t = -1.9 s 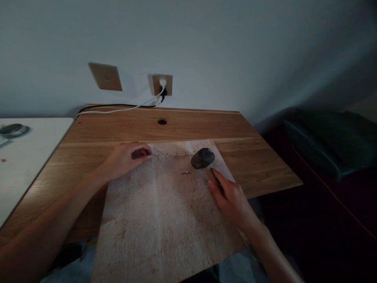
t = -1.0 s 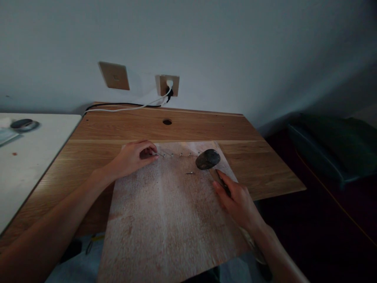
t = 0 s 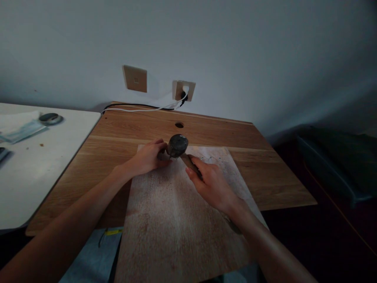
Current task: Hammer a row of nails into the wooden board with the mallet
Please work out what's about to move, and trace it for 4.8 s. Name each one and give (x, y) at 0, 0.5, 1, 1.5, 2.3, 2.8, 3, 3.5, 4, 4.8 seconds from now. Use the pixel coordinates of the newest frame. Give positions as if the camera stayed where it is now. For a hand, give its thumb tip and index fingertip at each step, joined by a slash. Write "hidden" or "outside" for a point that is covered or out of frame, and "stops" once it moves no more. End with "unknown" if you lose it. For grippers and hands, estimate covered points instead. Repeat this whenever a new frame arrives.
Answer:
black-headed mallet: (193, 169) (190, 171) (236, 193) (234, 194) (236, 193) (237, 193) (236, 193) (231, 190) (188, 168) (185, 170)
small metal nail: (202, 176) (202, 176) (202, 176) (185, 168) (160, 155) (161, 155) (160, 155) (163, 157) hidden hidden
left hand: (169, 161)/(169, 154) (172, 163)/(171, 149) (190, 174)/(192, 176) (188, 171)/(190, 174) (162, 157)/(159, 157) (163, 158)/(159, 155) (163, 157)/(159, 156) (163, 160)/(162, 156) (160, 160)/(160, 159) (160, 160)/(161, 158)
right hand: (188, 168)/(182, 165) (187, 170)/(181, 167) (233, 190)/(226, 181) (235, 191)/(227, 181) (234, 192)/(227, 183) (233, 192)/(227, 183) (233, 192)/(228, 183) (226, 189)/(220, 182) (181, 169)/(175, 166) (179, 171)/(174, 164)

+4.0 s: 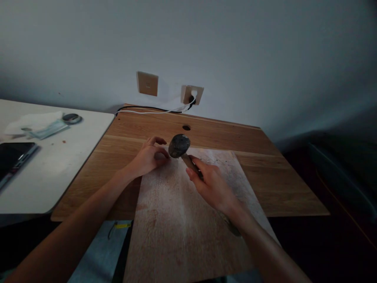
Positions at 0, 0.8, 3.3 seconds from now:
black-headed mallet: (194, 169) (191, 171) (250, 194)
left hand: (168, 160)/(168, 159) (167, 160)/(168, 158) (214, 192)/(214, 188)
right hand: (188, 169)/(183, 166) (186, 171)/(181, 165) (297, 235)/(313, 216)

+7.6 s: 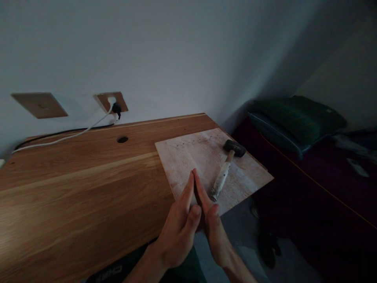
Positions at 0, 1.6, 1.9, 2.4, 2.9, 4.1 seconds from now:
left hand: (199, 210)/(195, 175) (190, 205)/(184, 172) (194, 206)/(188, 173) (201, 211)/(187, 171) (198, 174)/(189, 153) (154, 152)/(179, 150)

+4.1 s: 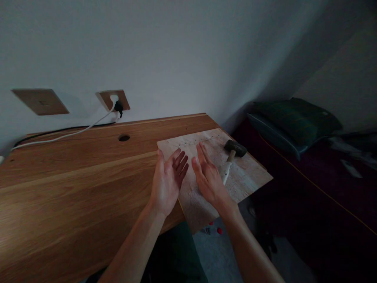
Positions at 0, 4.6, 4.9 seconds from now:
left hand: (158, 150)/(183, 149) (197, 157)/(196, 150) (197, 157)/(195, 149)
right hand: (187, 162)/(190, 144) (207, 159)/(191, 149) (204, 158)/(189, 149)

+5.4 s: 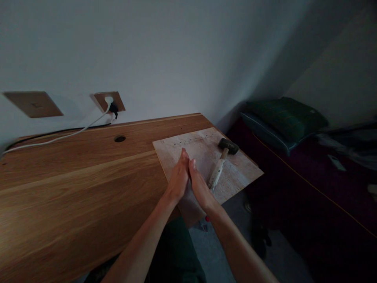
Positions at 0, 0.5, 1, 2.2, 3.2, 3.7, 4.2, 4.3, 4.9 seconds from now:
left hand: (188, 155)/(190, 150) (173, 151)/(187, 146) (170, 148)/(191, 145) (167, 150)/(189, 152) (179, 148)/(191, 148) (183, 148)/(194, 148) (183, 150)/(189, 153) unknown

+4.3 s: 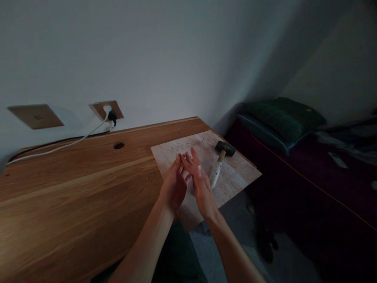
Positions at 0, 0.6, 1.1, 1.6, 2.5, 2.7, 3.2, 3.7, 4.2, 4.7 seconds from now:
right hand: (195, 167)/(181, 153) (200, 168)/(192, 149) (206, 162)/(194, 146) (214, 160)/(196, 144) (195, 157)/(192, 163) (199, 162)/(190, 154) (197, 160)/(194, 159) (198, 157)/(193, 152) (206, 163)/(203, 157) (240, 159)/(245, 153)

